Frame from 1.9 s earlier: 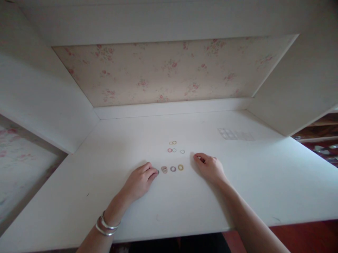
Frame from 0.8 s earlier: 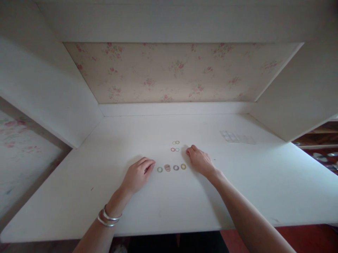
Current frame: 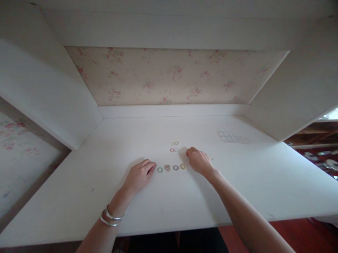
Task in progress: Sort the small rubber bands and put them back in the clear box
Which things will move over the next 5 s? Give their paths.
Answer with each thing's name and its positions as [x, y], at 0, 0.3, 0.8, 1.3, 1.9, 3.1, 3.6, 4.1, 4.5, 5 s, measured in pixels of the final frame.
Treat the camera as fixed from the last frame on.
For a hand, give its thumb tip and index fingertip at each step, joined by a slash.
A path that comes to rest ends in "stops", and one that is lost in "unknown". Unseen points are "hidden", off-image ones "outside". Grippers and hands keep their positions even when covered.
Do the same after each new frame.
green rubber band: [185, 151] [186, 156] [159, 169] hidden hidden hidden hidden hidden hidden hidden
green rubber band: [177, 150] [177, 150] [177, 150] [177, 150] [177, 150] [177, 150] [177, 150] [177, 150] [179, 149] [158, 162]
left hand: [154, 167]/[157, 167] [152, 165]/[155, 165] [151, 164]/[154, 164] [150, 163]/[153, 163] [152, 164]/[154, 164] [153, 165]/[155, 165] [166, 155]/[167, 154] [176, 152]/[175, 154] [174, 151]/[177, 153] [156, 164]/[157, 165]
right hand: [189, 155]/[188, 157] [188, 158]/[186, 159] [164, 173]/[161, 174] [177, 165]/[174, 166] [195, 158]/[191, 159] stops

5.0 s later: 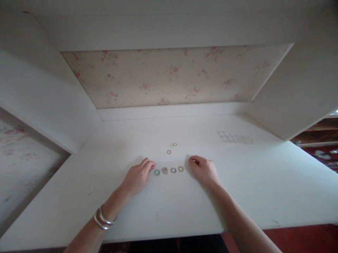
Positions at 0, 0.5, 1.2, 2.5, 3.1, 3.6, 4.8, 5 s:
green rubber band: [155, 165] [158, 172] hidden hidden hidden hidden hidden hidden
red rubber band: [169, 152] [169, 152] [169, 152] [172, 151] [170, 165] [163, 169] hidden hidden
red rubber band: [169, 152] [169, 152] [169, 152] [169, 152] [169, 152] [169, 152] [171, 154] [163, 167]
left hand: [153, 167]/[154, 168] [152, 175]/[156, 175] [151, 171]/[153, 171] [147, 168]/[149, 169] stops
right hand: [191, 160]/[189, 161] [190, 161]/[188, 162] [189, 158]/[187, 159] [174, 151]/[174, 153] [173, 165]/[170, 165] [167, 173]/[164, 174] [173, 155]/[173, 158] [166, 165]/[166, 169]

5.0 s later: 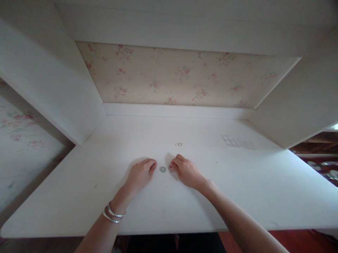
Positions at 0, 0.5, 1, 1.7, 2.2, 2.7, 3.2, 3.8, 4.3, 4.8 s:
yellow rubber band: [180, 144] [180, 144] [181, 144] [186, 148] [187, 150] [188, 168] [188, 168] hidden hidden hidden
left hand: [155, 165]/[156, 167] [155, 165]/[156, 167] [155, 164]/[156, 167] [155, 163]/[156, 165] [155, 163]/[156, 166] [155, 164]/[156, 166] [155, 160]/[155, 162] [177, 148]/[179, 146] [179, 148]/[179, 149] [179, 150]/[178, 152]
right hand: [174, 163]/[173, 167] [181, 154]/[179, 157] [184, 146]/[181, 146] [191, 151]/[186, 151] [192, 153]/[187, 152] [194, 171]/[188, 170] [194, 169]/[188, 169] [203, 158]/[199, 159] stops

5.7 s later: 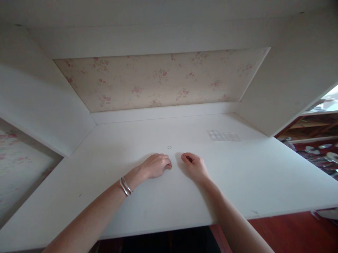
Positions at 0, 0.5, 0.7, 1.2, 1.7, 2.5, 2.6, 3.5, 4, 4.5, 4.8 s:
gray-blue rubber band: [170, 147] [170, 147] [169, 148] [173, 150] [162, 168] hidden hidden hidden hidden hidden hidden
left hand: [169, 165]/[169, 168] [137, 157]/[137, 158] [137, 158]/[138, 160] [138, 159]/[140, 160] [139, 165]/[141, 165] [144, 172]/[146, 173] [144, 172]/[146, 173] [162, 171]/[164, 172] [142, 169]/[144, 168] [143, 174]/[146, 171] [143, 173]/[146, 173]
right hand: [183, 156]/[181, 158] [172, 151]/[170, 148] [171, 150]/[170, 150] [172, 152]/[172, 153] [163, 170]/[162, 171] [167, 165]/[164, 166] [167, 165]/[164, 167] [171, 160]/[168, 161] stops

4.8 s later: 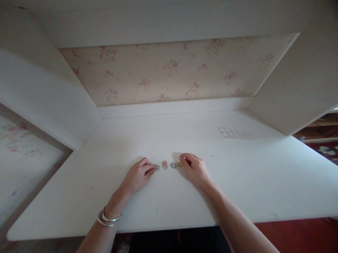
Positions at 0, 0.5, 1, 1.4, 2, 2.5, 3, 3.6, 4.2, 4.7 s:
clear plastic compartment box: [228, 132] [228, 132] [228, 132] [227, 134] [218, 133] [173, 147] [170, 148] stops
left hand: [154, 169]/[157, 169] [150, 163]/[152, 164] [150, 163]/[152, 164] [150, 163]/[151, 164] [149, 163]/[151, 165] [149, 164]/[151, 165] [149, 163]/[151, 165] [151, 166]/[154, 168] [154, 169]/[156, 170] [155, 169]/[156, 171]
right hand: [182, 158]/[179, 158] [190, 154]/[187, 154] [223, 141]/[226, 139] [223, 138]/[227, 136] [223, 135]/[225, 138] [182, 154]/[182, 152] [176, 154]/[174, 149] [183, 150]/[182, 151] stops

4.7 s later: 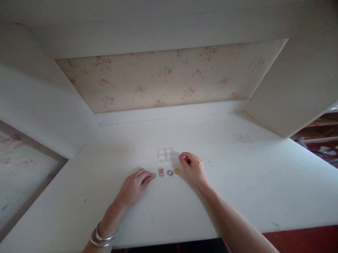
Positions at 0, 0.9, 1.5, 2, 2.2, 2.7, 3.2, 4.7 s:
left hand: [151, 177]/[152, 179] [151, 178]/[153, 180] [150, 176]/[151, 178] [159, 178]/[161, 178] [169, 177]/[170, 178] [161, 171]/[164, 171] [150, 178]/[152, 180] [153, 164]/[154, 166]
right hand: [182, 157]/[180, 158] [180, 159]/[177, 160] [180, 159]/[177, 160] [180, 159]/[177, 160] [180, 159]/[178, 159] [180, 159]/[178, 160] [171, 178]/[171, 179] [178, 171]/[176, 173]

